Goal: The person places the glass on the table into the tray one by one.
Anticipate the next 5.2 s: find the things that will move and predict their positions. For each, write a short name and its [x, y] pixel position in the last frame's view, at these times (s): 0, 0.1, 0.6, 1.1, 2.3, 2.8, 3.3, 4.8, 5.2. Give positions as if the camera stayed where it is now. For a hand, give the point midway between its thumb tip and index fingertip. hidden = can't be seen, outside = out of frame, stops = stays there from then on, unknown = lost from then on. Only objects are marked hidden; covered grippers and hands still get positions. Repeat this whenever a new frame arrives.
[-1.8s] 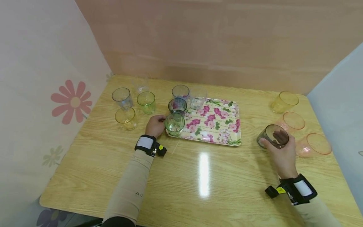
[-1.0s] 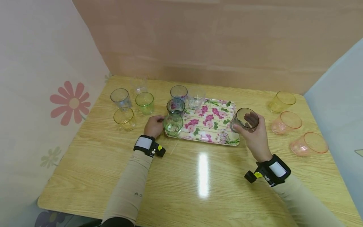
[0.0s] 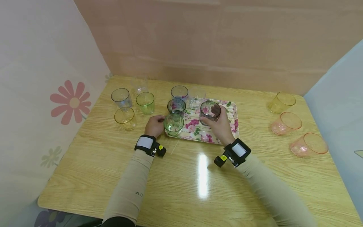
smoky gray glass: [209, 113] [207, 113] [198, 115] [195, 112] stops
right hand: [212, 111] [208, 111] [200, 113] [198, 112] [198, 110] [197, 110] [200, 110] [306, 119] [331, 133]

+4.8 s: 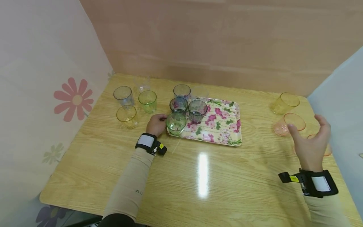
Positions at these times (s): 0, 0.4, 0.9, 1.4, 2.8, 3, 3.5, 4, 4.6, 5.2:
pink glass: [313, 146] [313, 146] [313, 146] [313, 146] [301, 140] [293, 137] [266, 128] [240, 126] [215, 127] [203, 128]
right hand: [311, 120] [335, 135] [332, 141] [323, 144] [310, 139] [301, 135] [271, 126] [243, 123] [217, 126] [205, 126]

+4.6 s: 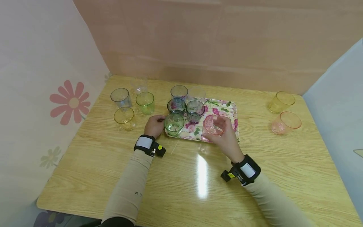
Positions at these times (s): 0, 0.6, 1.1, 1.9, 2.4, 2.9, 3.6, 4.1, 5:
pink glass: [213, 127] [201, 128] [197, 128] [194, 126] stops
right hand: [215, 126] [203, 126] [198, 126] [195, 127] [195, 127] [200, 124] [237, 123] [239, 140] [241, 142]

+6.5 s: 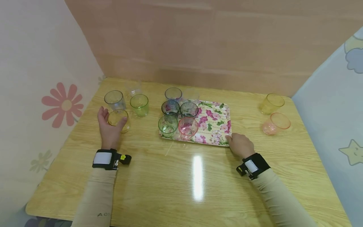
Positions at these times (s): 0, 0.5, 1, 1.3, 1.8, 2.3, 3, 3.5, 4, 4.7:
yellow glass: [119, 121] [119, 121] [119, 121] [119, 121] [119, 121] [120, 122] [133, 122] [167, 130] [200, 141] [202, 143]
left hand: [114, 110] [117, 114] [122, 118] [121, 118] [121, 118] [123, 118] [136, 121] [171, 130] [202, 141] [199, 142]
right hand: [234, 142] [233, 142] [233, 142] [233, 142] [234, 142] [233, 142] [238, 130] [228, 119] [215, 120] [209, 133]

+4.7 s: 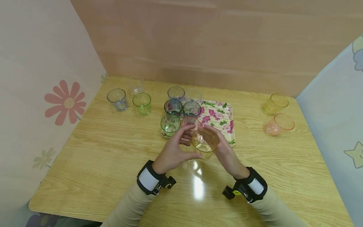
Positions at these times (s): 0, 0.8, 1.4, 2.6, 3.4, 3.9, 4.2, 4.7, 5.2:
yellow glass: [205, 143] [212, 140] [220, 134] [212, 103] [210, 101] stops
left hand: [202, 142] [169, 128] [162, 130] [165, 132] stops
right hand: [212, 133] [216, 137] [226, 129] [217, 98] [214, 97] [214, 96] [216, 96] [232, 100] [240, 125]

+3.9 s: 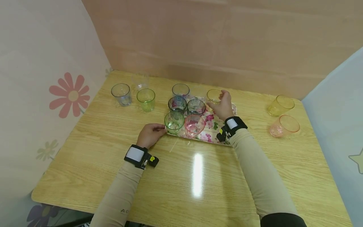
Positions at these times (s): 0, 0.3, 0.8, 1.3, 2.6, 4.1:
left hand: [168, 129] [168, 129] [168, 130] [168, 130] [168, 130] [146, 83]
right hand: [219, 95] [221, 95] [237, 100] [244, 125] [241, 144] [240, 144]

